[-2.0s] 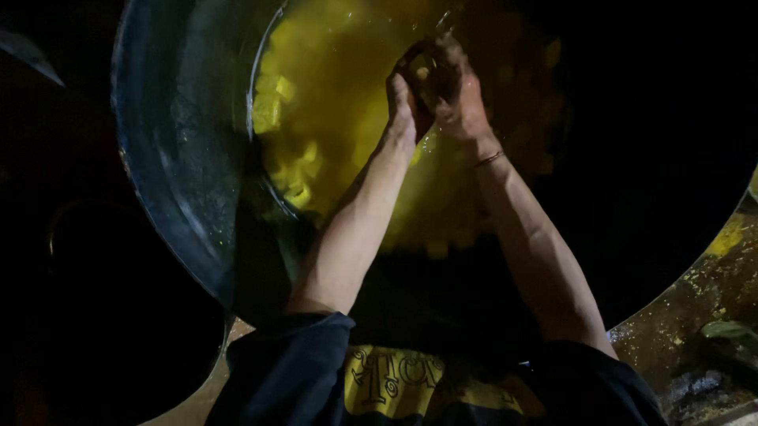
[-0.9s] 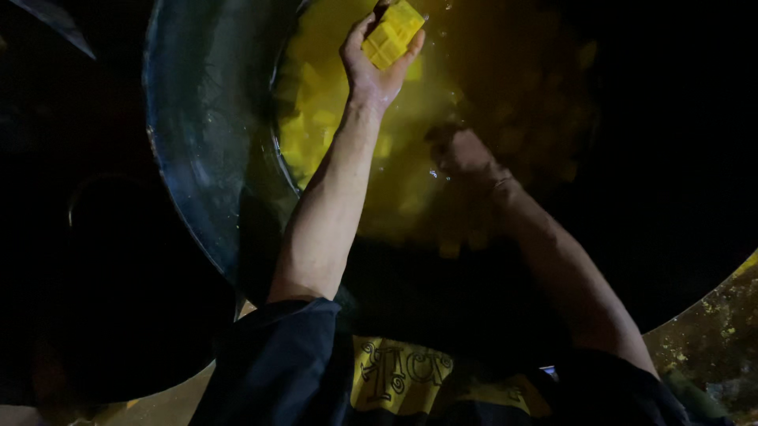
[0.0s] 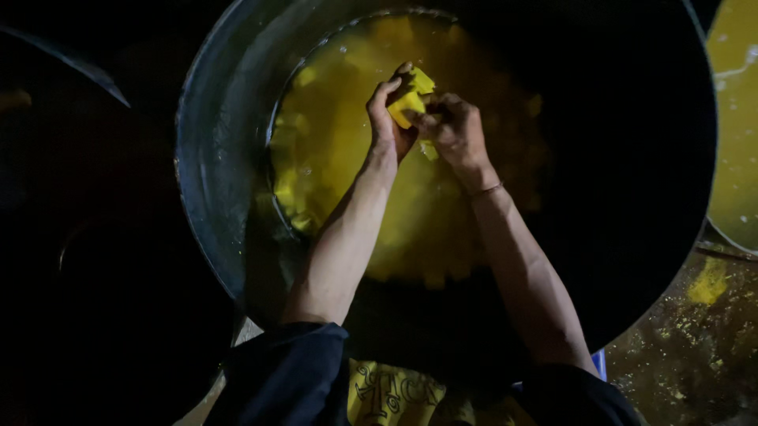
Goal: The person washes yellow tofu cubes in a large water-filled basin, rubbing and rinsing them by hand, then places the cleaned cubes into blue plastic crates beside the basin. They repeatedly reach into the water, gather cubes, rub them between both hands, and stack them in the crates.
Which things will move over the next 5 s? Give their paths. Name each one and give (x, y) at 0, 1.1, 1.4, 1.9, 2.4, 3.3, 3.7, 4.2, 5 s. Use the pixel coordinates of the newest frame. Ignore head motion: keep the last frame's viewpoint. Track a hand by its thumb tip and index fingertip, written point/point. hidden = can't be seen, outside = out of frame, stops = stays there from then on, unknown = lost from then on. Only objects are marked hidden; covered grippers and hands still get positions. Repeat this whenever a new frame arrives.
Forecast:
handful of yellow tofu cubes: (411, 101) (513, 339) (464, 330) hidden hidden hidden hidden hidden hidden
handful of yellow tofu cubes: hidden hidden hidden hidden hidden hidden (414, 153) (411, 129) (398, 115)
left hand: (396, 85)/(408, 70) (583, 314)/(619, 274) (558, 299)/(611, 265) (520, 234)/(518, 211) (381, 240)/(384, 228) (429, 162)/(423, 144) (416, 143)/(418, 130) (396, 108)/(410, 106) (379, 103)/(394, 93)
right hand: (421, 119)/(426, 105) (523, 335)/(516, 329) (465, 306)/(476, 320) (502, 302)/(516, 300) (428, 260)/(434, 238) (457, 188)/(459, 176) (456, 154)/(457, 143) (419, 138)/(421, 128) (436, 188)/(437, 177)

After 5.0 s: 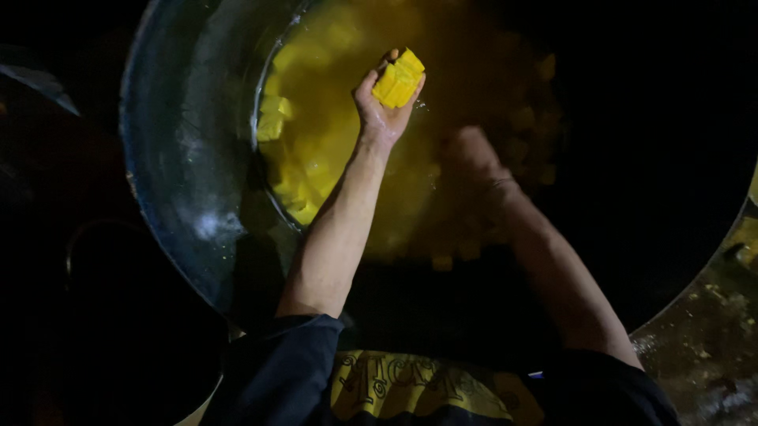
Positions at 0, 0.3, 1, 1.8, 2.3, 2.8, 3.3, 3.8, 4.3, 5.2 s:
handful of yellow tofu cubes: (398, 79) (384, 80) (465, 66) (556, 281) hidden hidden hidden hidden hidden hidden
left hand: (375, 66)/(392, 53) (366, 68)/(378, 52) (444, 20)/(481, 20) (596, 259)/(665, 217) (620, 304)/(672, 255) (363, 191)/(391, 168) (390, 180)/(404, 156) (380, 90)/(376, 67) (369, 56)/(385, 50) (369, 62)/(392, 55)
right hand: (445, 161)/(446, 149) (424, 154)/(424, 142) (457, 79)/(504, 14) (577, 282)/(567, 271) (493, 234)/(502, 236) (565, 249)/(568, 220) (393, 171)/(400, 157) (411, 12)/(424, 1) (403, 49)/(403, 52) (394, 79)/(397, 53)

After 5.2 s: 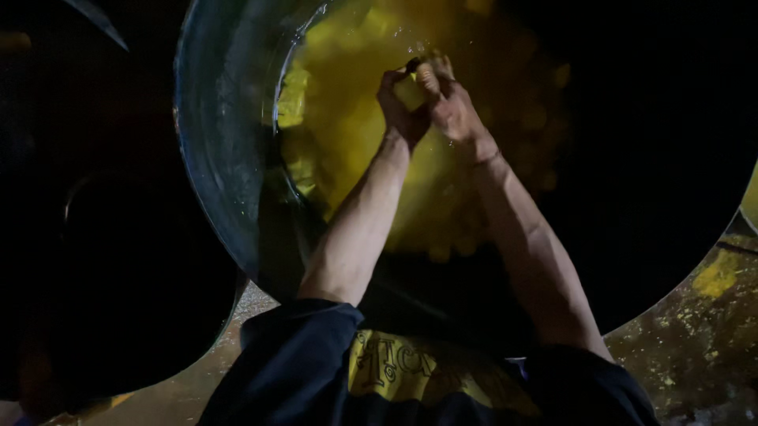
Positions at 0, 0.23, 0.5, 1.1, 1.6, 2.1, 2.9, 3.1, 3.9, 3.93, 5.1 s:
handful of yellow tofu cubes: (412, 89) (379, 50) (353, 28) (355, 51) (445, 67) (617, 250) hidden hidden hidden hidden hidden
left hand: (392, 68)/(413, 63) (353, 26)/(373, 14) (323, 9)/outside (336, 31)/(347, 21) (443, 49)/(454, 37) (635, 229)/(641, 208) (548, 275)/(605, 249) (570, 307)/(610, 256) (387, 211)/(389, 206) (390, 211)/(392, 205) (411, 131)/(410, 114)
right hand: (417, 85)/(421, 63) (391, 163)/(405, 157) (391, 159)/(394, 149) (374, 108)/(373, 100) (456, 84)/(463, 69) (615, 301)/(640, 234) (473, 278)/(482, 298) (485, 262)/(491, 253) (467, 195)/(472, 175) (460, 192)/(465, 173) (435, 92)/(438, 83)

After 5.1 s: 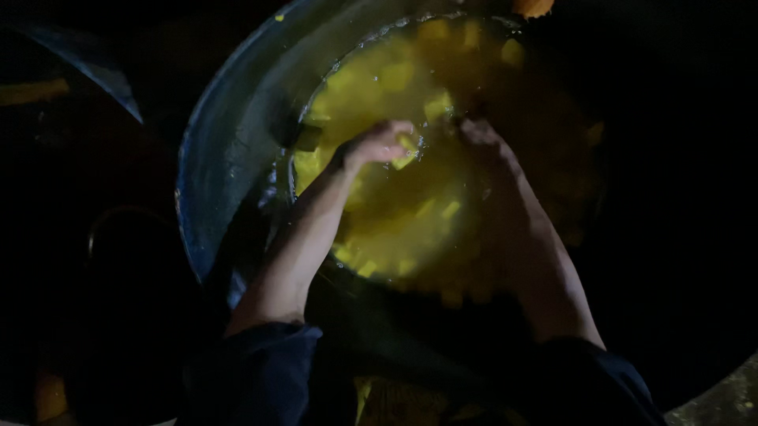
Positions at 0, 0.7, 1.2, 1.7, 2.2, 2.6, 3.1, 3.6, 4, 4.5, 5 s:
handful of yellow tofu cubes: (404, 150) (432, 128) (377, 63) (378, 93) (487, 108) (674, 309) (557, 325) hidden hidden hidden hidden
left hand: (413, 153)/(414, 134) (416, 107)/(433, 97) (344, 36)/(374, 23) (354, 76)/(376, 66) (473, 78)/(489, 75) (681, 266)/(700, 250) (622, 373)/(685, 346) (634, 396)/(678, 368) (395, 234)/(404, 213) (409, 241)/(408, 221) (407, 194)/(433, 171)
right hand: (438, 116)/(443, 105) (447, 129)/(459, 112) (414, 156)/(423, 144) (407, 125)/(409, 113) (494, 134)/(502, 108) (656, 381)/(728, 314) (563, 321)/(562, 314) (515, 270)/(525, 274) (604, 359)/(623, 340) (453, 247)/(468, 232) (487, 159)/(507, 144)

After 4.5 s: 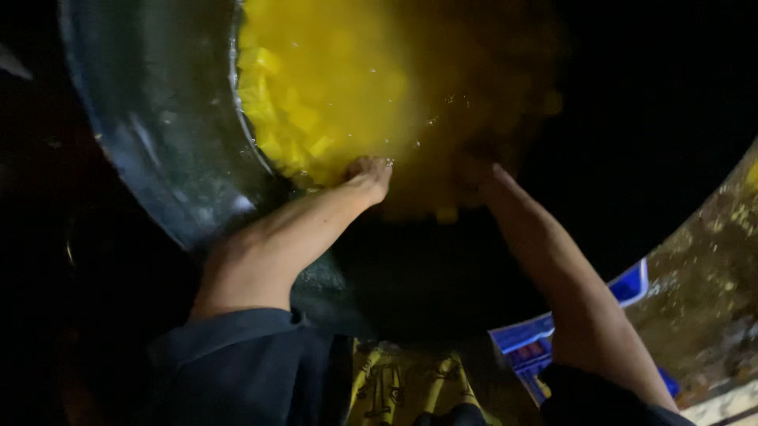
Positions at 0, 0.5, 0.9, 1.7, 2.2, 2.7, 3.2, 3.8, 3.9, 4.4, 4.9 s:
handful of yellow tofu cubes: hidden hidden (394, 67) (368, 59) (387, 80) (358, 52) (446, 4) (602, 281) (555, 258) hidden hidden
left hand: (390, 180)/(383, 161) (372, 132)/(391, 99) (405, 69)/(399, 37) (348, 39)/(362, 29) (376, 55)/(388, 50) (344, 23)/(359, 22) outside (634, 242)/(662, 176) (583, 218)/(633, 159) (569, 213)/(631, 160) unknown
right hand: (435, 171)/(446, 152) (437, 62)/(454, 40) (424, 7)/outside outside outside outside (427, 13)/outside (621, 297)/(608, 273) (573, 258)/(564, 248) (509, 214)/(515, 218) (566, 222)/(578, 212)

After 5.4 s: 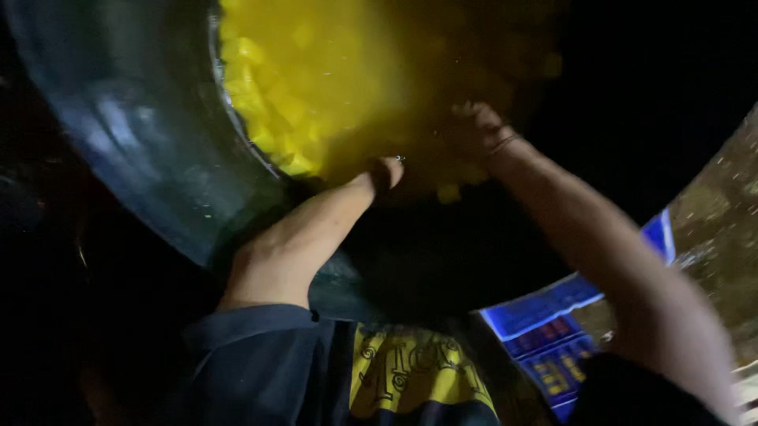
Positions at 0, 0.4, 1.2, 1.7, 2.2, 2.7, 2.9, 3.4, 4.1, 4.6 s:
handful of yellow tofu cubes: hidden hidden (337, 32) (399, 13) (370, 29) (340, 20) (334, 16) outside outside (560, 178)
left hand: (396, 171)/(389, 167) (378, 84)/(376, 90) (337, 7)/outside outside (342, 22)/(360, 10) (316, 11)/outside (311, 4)/outside outside outside (666, 179)/(725, 110)
right hand: (438, 136)/(442, 128) (450, 152)/(451, 145) outside (382, 6)/outside outside outside outside outside outside (559, 155)/(574, 175)

